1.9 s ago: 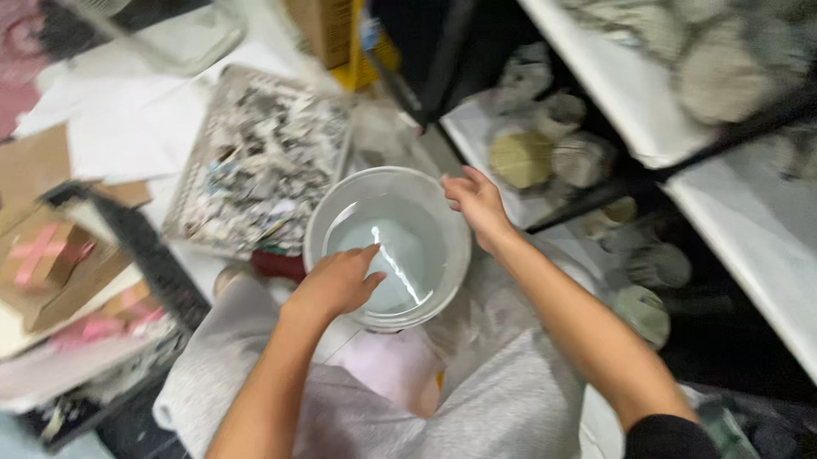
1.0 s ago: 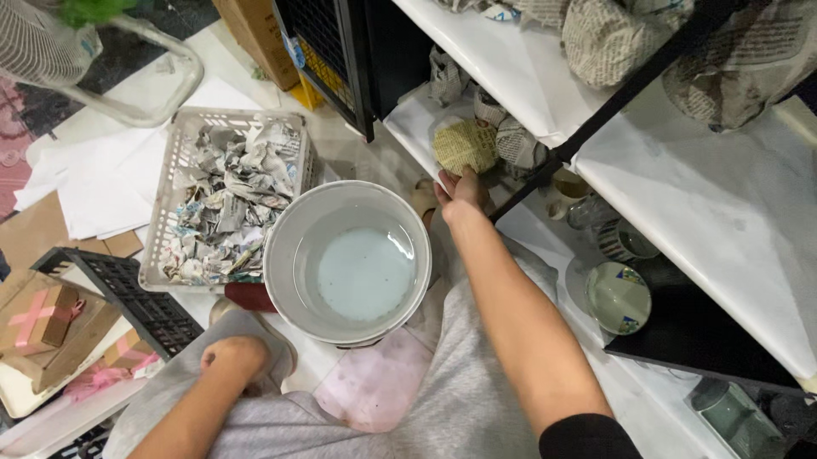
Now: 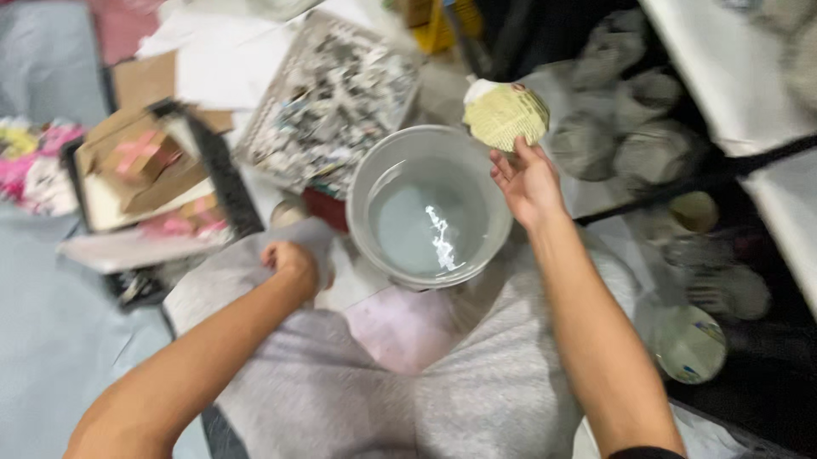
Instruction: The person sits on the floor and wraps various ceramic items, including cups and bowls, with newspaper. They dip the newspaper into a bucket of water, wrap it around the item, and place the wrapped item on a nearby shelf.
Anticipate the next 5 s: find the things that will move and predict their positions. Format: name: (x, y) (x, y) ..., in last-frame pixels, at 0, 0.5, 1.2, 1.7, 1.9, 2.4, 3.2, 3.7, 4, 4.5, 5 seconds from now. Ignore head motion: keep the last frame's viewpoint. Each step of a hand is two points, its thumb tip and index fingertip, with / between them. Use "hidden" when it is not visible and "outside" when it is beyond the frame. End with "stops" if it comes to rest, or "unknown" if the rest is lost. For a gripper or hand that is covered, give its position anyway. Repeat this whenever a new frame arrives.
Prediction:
newspaper wrapping sheet with yellow patch: (506, 115) (334, 222) (352, 261) (350, 279) (342, 286) (376, 294) (351, 264) (389, 287) (407, 315) (429, 290) (381, 254)
left hand: (294, 286)/(285, 276) (299, 299)/(283, 285) (296, 303)/(288, 294) (333, 248)/(351, 263) (338, 249)/(363, 239) (377, 258)/(390, 245) (329, 227)/(359, 221) (372, 246)/(387, 235) (377, 253)/(407, 257) (403, 294)/(416, 275) (384, 257)/(393, 242)
right hand: (522, 139)/(512, 137) (375, 218)/(367, 216) (389, 253)/(380, 248) (390, 301)/(385, 280) (381, 325)/(364, 308) (393, 300)/(387, 275) (405, 326)/(420, 316) (423, 295)/(443, 272) (434, 282)/(440, 261) (466, 241)/(480, 217) (423, 292)/(428, 271)

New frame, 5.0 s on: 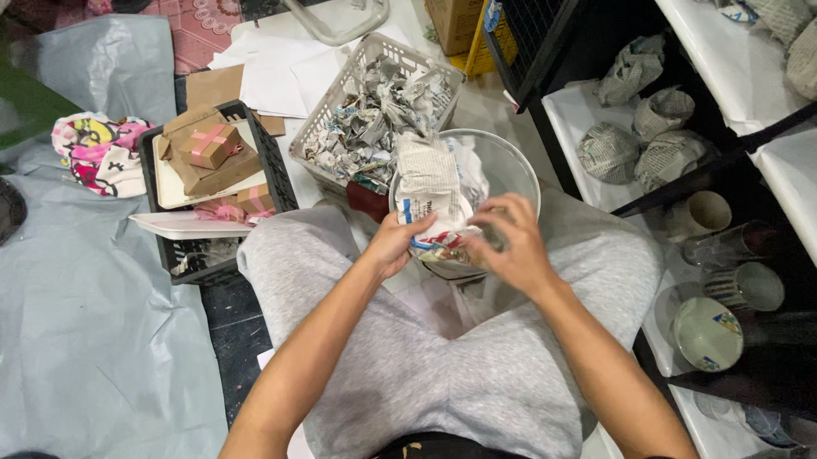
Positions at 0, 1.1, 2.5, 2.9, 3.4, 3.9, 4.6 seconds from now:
newspaper wrapping sheet with yellow patch: (438, 198) (447, 199) (448, 207) (448, 213) (455, 209) (449, 202) (466, 212)
small white ceramic dish: hidden (454, 214) (450, 215) (453, 222) (478, 222) (546, 222) (670, 284)
left hand: (432, 216)/(439, 208) (377, 186)/(436, 193) (378, 190)/(437, 203) (383, 188)/(436, 194) (415, 195)/(447, 200) (418, 185)/(446, 185) (442, 199)/(458, 196)
right hand: (469, 237)/(475, 219) (437, 288)/(437, 249) (428, 319)/(419, 288) (426, 304)/(423, 289) (470, 230)/(482, 202) (547, 217)/(545, 209) (658, 297)/(645, 291)

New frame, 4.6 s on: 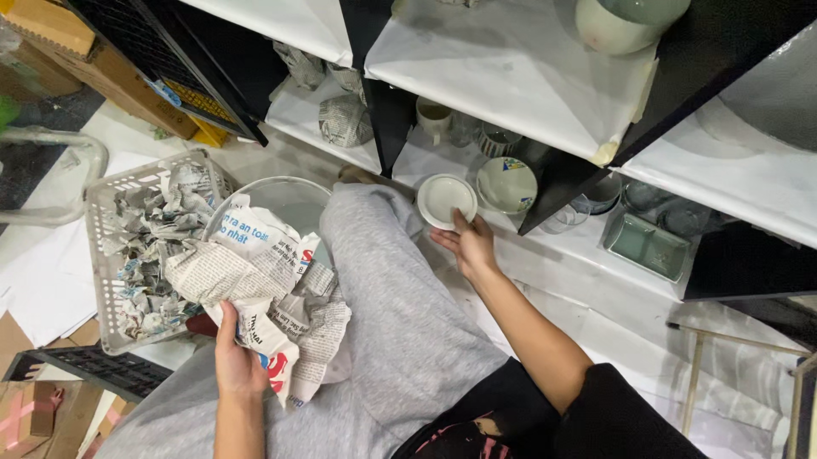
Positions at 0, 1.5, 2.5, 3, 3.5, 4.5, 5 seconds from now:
newspaper wrapping sheet with yellow patch: (262, 291) (206, 315) (264, 295) (279, 297) (298, 292) (269, 299) (287, 315)
small white ceramic dish: (447, 201) (432, 191) stops
left hand: (226, 305)/(243, 285) (191, 342)/(187, 322) (254, 334)/(236, 310) (258, 365)/(260, 335) (275, 334)/(266, 319) (287, 340)/(240, 302) (276, 344)/(266, 327)
right hand: (458, 211)/(454, 209) (293, 345)/(282, 310) (290, 374)/(281, 321) (308, 314)/(301, 310) (332, 281)/(316, 281) (314, 294)/(313, 284) (316, 324)/(307, 303)

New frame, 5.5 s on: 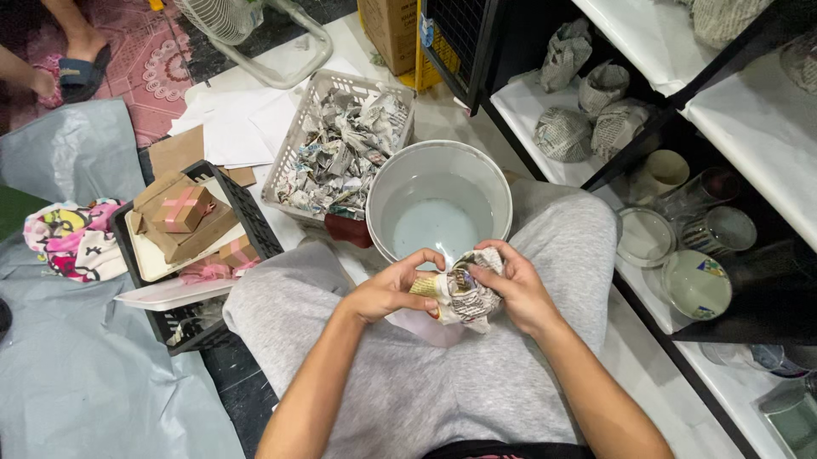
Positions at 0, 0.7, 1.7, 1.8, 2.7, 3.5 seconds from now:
newspaper wrapping sheet with yellow patch: (460, 289) (458, 279) (429, 255) (407, 235) hidden hidden
left hand: (434, 307)/(444, 268) (454, 303)/(447, 227) (428, 250)/(430, 230) (401, 236)/(402, 222) (265, 126)/(270, 121) (377, 130)/(385, 138)
right hand: (477, 269)/(475, 254) (452, 290)/(452, 266) (431, 257)/(432, 240) (409, 242)/(410, 214) (311, 193)/(305, 184) (382, 183)/(379, 171)

